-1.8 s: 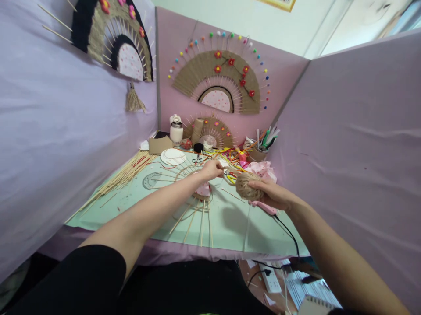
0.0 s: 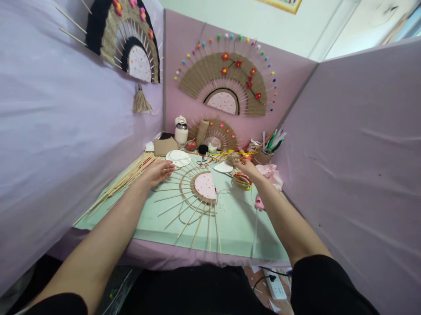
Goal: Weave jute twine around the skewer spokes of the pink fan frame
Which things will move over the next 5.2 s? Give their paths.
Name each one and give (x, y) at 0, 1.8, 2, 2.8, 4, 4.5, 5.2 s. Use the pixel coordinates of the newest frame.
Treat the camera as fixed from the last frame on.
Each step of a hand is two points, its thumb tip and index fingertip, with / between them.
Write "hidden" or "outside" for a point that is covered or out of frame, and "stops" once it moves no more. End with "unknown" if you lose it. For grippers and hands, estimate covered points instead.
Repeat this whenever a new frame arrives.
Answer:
pink fan frame with skewer spokes: (205, 186) (206, 168) (204, 162) (188, 151) (188, 154) (189, 154) (197, 157)
left hand: (173, 161)/(173, 162) (205, 164)/(207, 160) (196, 154)/(197, 153) (179, 146)/(175, 142) (180, 149)/(179, 142) (180, 150)/(180, 144) (188, 154)/(188, 148)

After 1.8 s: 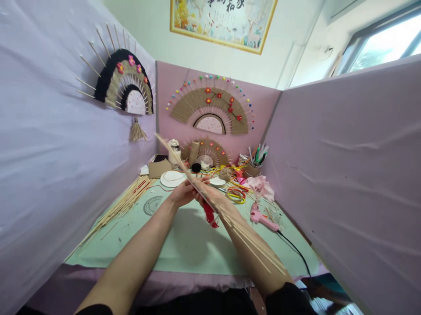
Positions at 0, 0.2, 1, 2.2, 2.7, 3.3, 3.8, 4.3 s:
pink fan frame with skewer spokes: (199, 186) (198, 181) (183, 172) (183, 175) (183, 174) (191, 177) (196, 179) (209, 181)
left hand: (198, 182)/(200, 179) (189, 174)/(190, 173) (173, 168)/(170, 165) (174, 171)/(173, 165) (175, 172)/(174, 166) (183, 174)/(182, 169) (187, 177)/(186, 172) unknown

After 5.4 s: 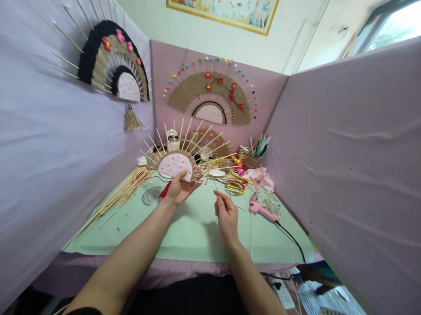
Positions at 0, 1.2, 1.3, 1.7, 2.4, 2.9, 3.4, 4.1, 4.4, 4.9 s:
pink fan frame with skewer spokes: (176, 166) (173, 165) (177, 166) (190, 171) (194, 177) (179, 169) (197, 177) (200, 181) (191, 175) (196, 176)
left hand: (188, 171)/(195, 165) (187, 170)/(192, 167) (190, 172)/(195, 168) (200, 184)/(207, 177) (202, 191)/(210, 189) (192, 182)/(197, 179) (200, 195)/(212, 193) (202, 200)/(222, 193) (197, 191)/(215, 184) (198, 195)/(217, 189)
right hand: (219, 196)/(214, 192) (202, 212)/(199, 214) (198, 213)/(196, 216) (212, 204)/(210, 210) (234, 195)/(232, 200) (244, 213)/(244, 215) (246, 199)/(245, 200) (249, 198)/(249, 200) (253, 205)/(254, 206) (260, 202)/(260, 203)

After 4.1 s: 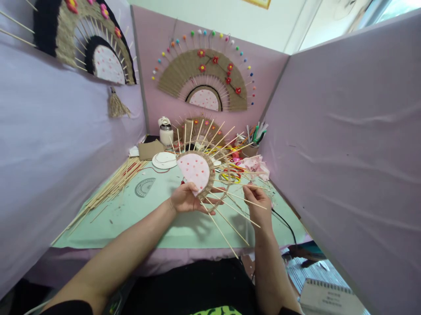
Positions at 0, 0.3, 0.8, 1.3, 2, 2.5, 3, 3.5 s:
pink fan frame with skewer spokes: (194, 171) (184, 165) (190, 167) (198, 173) (189, 164) (182, 159) (187, 162) (190, 166)
left hand: (197, 191)/(217, 183) (191, 181)/(209, 174) (193, 185)/(212, 179) (193, 194)/(216, 190) (185, 184)/(201, 180) (182, 173)/(187, 173) (182, 176)/(191, 173) (182, 176)/(191, 177)
right hand: (244, 187)/(244, 188) (248, 194)/(249, 194) (256, 191)/(255, 191) (241, 185)/(241, 188) (242, 187)/(242, 189) (246, 188)/(246, 191) (244, 190)/(244, 193) (233, 187)/(233, 190)

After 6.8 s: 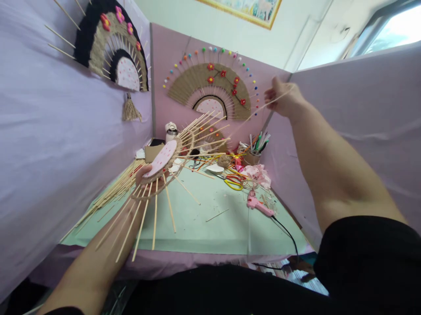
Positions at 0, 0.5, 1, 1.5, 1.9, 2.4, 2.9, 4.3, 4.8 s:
pink fan frame with skewer spokes: hidden (173, 164) (183, 174) (178, 170) (179, 172) (186, 180) (184, 177) (190, 182) (188, 181)
right hand: (276, 77)/(265, 102) (209, 186)/(201, 166) (221, 190)/(220, 197) (242, 186)/(239, 193) (252, 186)/(249, 191) (235, 181)/(235, 186) (237, 182)/(236, 187) (222, 175)/(223, 180) (220, 180)/(224, 172)

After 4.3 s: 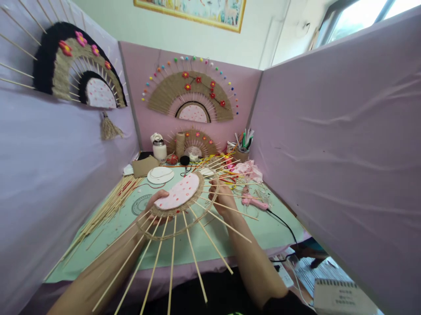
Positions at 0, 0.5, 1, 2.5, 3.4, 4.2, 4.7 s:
pink fan frame with skewer spokes: (179, 192) (177, 190) (177, 188) (169, 164) stops
left hand: (168, 195)/(182, 200) (169, 194)/(179, 203) (171, 188)/(179, 199) (186, 169)/(186, 169) (183, 176)/(184, 170) stops
right hand: (210, 179)/(212, 183) (208, 184)/(211, 175) (202, 180)/(208, 181) (198, 180)/(197, 187) (232, 195)/(226, 193) (237, 196)/(228, 196) (227, 201)/(223, 201)

